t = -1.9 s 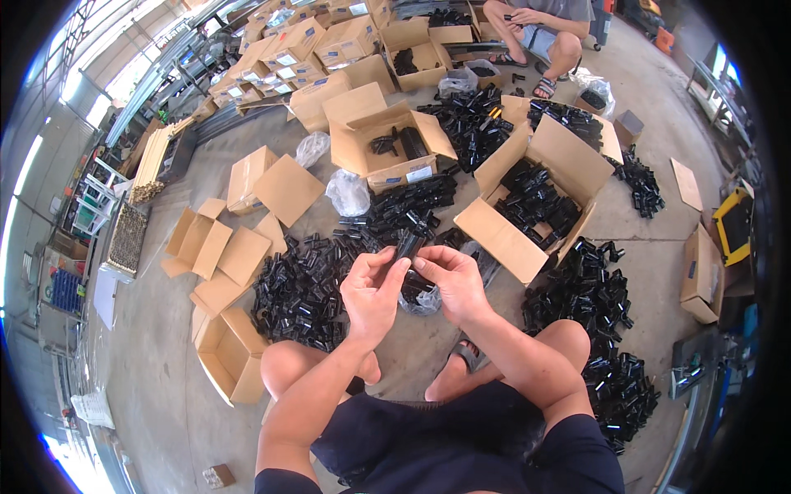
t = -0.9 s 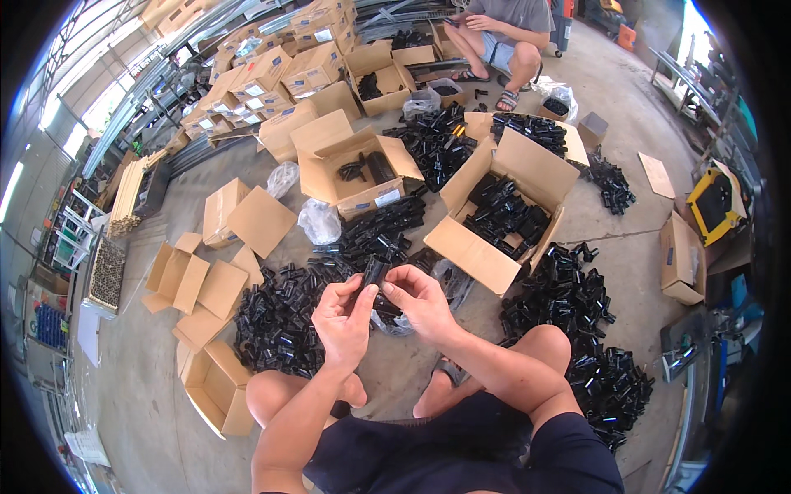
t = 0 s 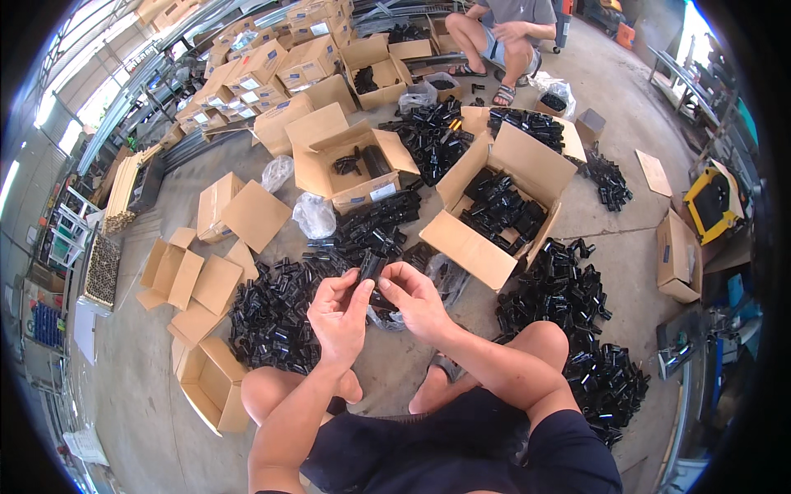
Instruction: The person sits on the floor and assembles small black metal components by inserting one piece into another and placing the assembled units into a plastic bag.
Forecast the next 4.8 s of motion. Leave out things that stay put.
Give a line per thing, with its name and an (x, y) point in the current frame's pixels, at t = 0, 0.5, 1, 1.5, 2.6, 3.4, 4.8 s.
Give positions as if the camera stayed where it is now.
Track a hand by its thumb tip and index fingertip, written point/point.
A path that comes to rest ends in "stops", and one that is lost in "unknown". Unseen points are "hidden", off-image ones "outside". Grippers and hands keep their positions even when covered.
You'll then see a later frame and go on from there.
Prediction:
black metal pipe joint assembly: (370, 272) (368, 269) (370, 269) (371, 270) (372, 270) (389, 285) (386, 290)
left hand: (366, 285)/(358, 275) (366, 283)/(359, 275) (365, 282)/(358, 274) (365, 283)/(358, 275) (366, 283)/(359, 274) (373, 294)/(372, 268) (387, 308)/(383, 283)
right hand: (385, 276)/(378, 279) (385, 274)/(377, 279) (383, 278)/(378, 278) (381, 279)/(378, 278) (383, 281)/(380, 276) (382, 303)/(382, 274) (388, 304)/(385, 275)

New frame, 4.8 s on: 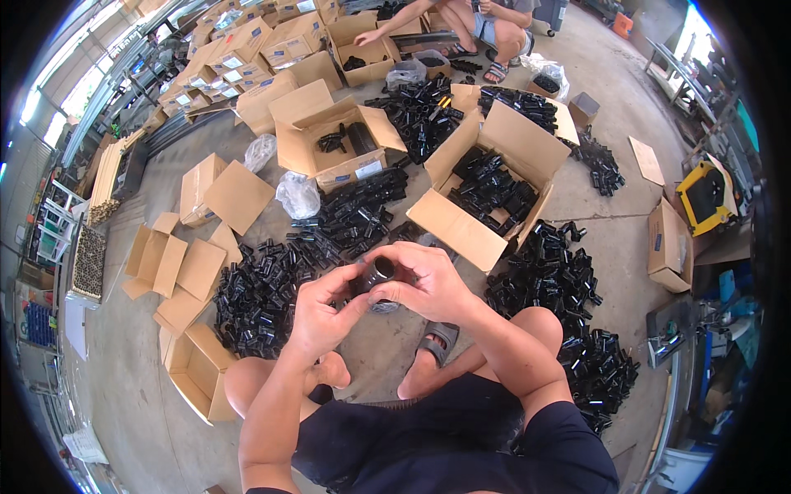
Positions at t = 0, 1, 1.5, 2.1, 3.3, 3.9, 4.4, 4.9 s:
black metal pipe joint assembly: (372, 275) (296, 242) (279, 256) (239, 251) (354, 258) (360, 266) (364, 259) (363, 258)
left hand: (373, 295)/(369, 268) (301, 256)/(292, 234) (280, 270)/(268, 250) (245, 264)/(234, 248) (356, 266)/(351, 253) (361, 274)/(355, 260) (364, 272)/(359, 258) (364, 269)/(358, 255)
right hand: (375, 292)/(371, 260) (385, 274)/(388, 268) (379, 285)/(382, 282) (370, 254)/(373, 252) (396, 303)/(397, 300) (396, 257)/(392, 253) (373, 262)/(367, 254) (373, 262)/(365, 245)

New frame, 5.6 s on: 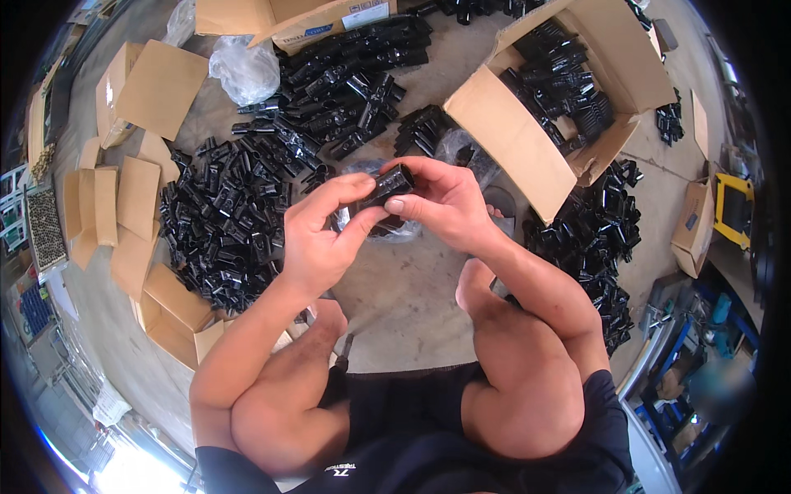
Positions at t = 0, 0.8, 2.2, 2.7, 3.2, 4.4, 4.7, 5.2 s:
black metal pipe joint assembly: (383, 190) (359, 193) (358, 181) (363, 177) (368, 179) stops
left hand: (378, 212)/(367, 186) (344, 191)/(343, 179) (347, 184)/(340, 173) (355, 182)/(347, 171) (359, 186)/(352, 171) (363, 190)/(357, 176) stops
right hand: (393, 203)/(382, 170) (447, 198)/(444, 190) (371, 180)/(369, 179) (377, 177)/(372, 180) (380, 182)/(377, 185) (385, 189)/(385, 192) stops

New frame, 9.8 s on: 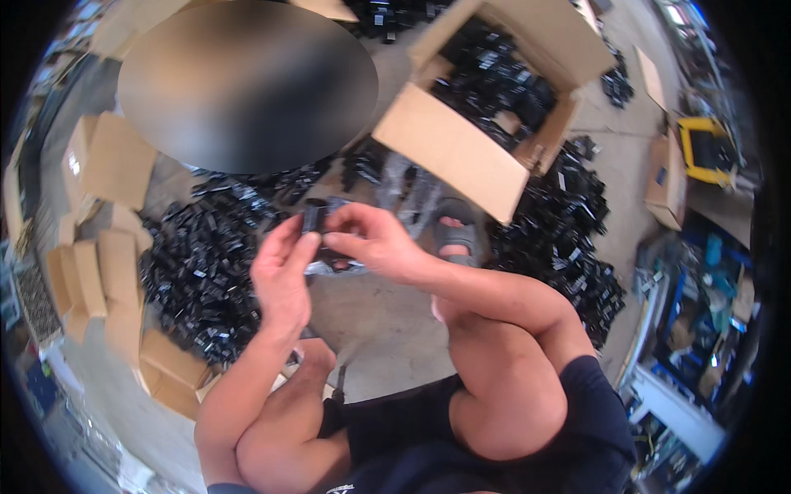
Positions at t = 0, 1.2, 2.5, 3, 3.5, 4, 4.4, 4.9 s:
black metal clamp half: hidden hidden (272, 297) (276, 294) (290, 298) (309, 302) (311, 303) (291, 295)
left hand: (312, 239)/(303, 216) (302, 240)/(293, 232) (262, 254)/(267, 257) (272, 293)/(275, 287) (288, 302)/(287, 295) (319, 303)/(309, 294) (305, 290)/(317, 300) (279, 274)/(302, 274)
right hand: (328, 237)/(328, 232) (324, 237)/(329, 236) (381, 149)/(374, 127) (375, 193)/(367, 177) (373, 206)/(368, 201) (403, 219)/(407, 213) (390, 216)/(401, 214) (377, 184)/(383, 175)

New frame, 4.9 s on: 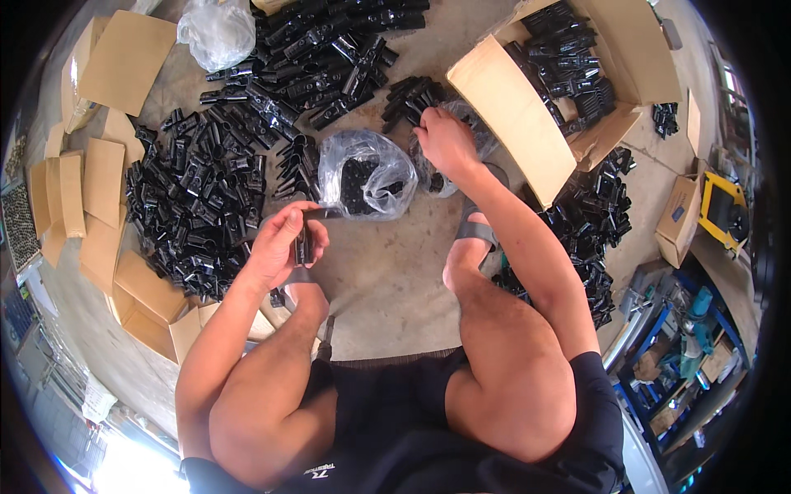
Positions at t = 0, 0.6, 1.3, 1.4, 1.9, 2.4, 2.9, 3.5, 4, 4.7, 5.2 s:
black metal clamp half: (307, 232) (325, 190) (349, 197) (351, 195) (361, 193) (355, 195) (358, 202) (319, 177) (313, 178) (299, 188) (113, 318)
black metal clamp half: hidden (389, 163) (357, 181) (357, 179) (361, 179) (350, 185) (353, 196) (316, 170) (309, 172) (295, 180) (117, 253)
left hand: (296, 205)/(320, 210) (309, 184)/(327, 178) (348, 202)/(348, 180) (348, 204)/(348, 180) (355, 208)/(351, 180) (352, 208)/(346, 185) (351, 212)/(342, 184) (324, 190)/(310, 168) (314, 188)/(301, 167) (302, 198)/(288, 176) (145, 278)/(118, 251)
right hand: (420, 129)/(428, 122) (411, 152)/(409, 150) (374, 184)/(366, 151) (374, 184)/(366, 150) (375, 188)/(367, 158) (451, 148)/(448, 142) (445, 155)/(446, 149) (414, 166)/(416, 161) (348, 175)/(350, 168) (341, 179)/(343, 169) (460, 194)/(455, 177)

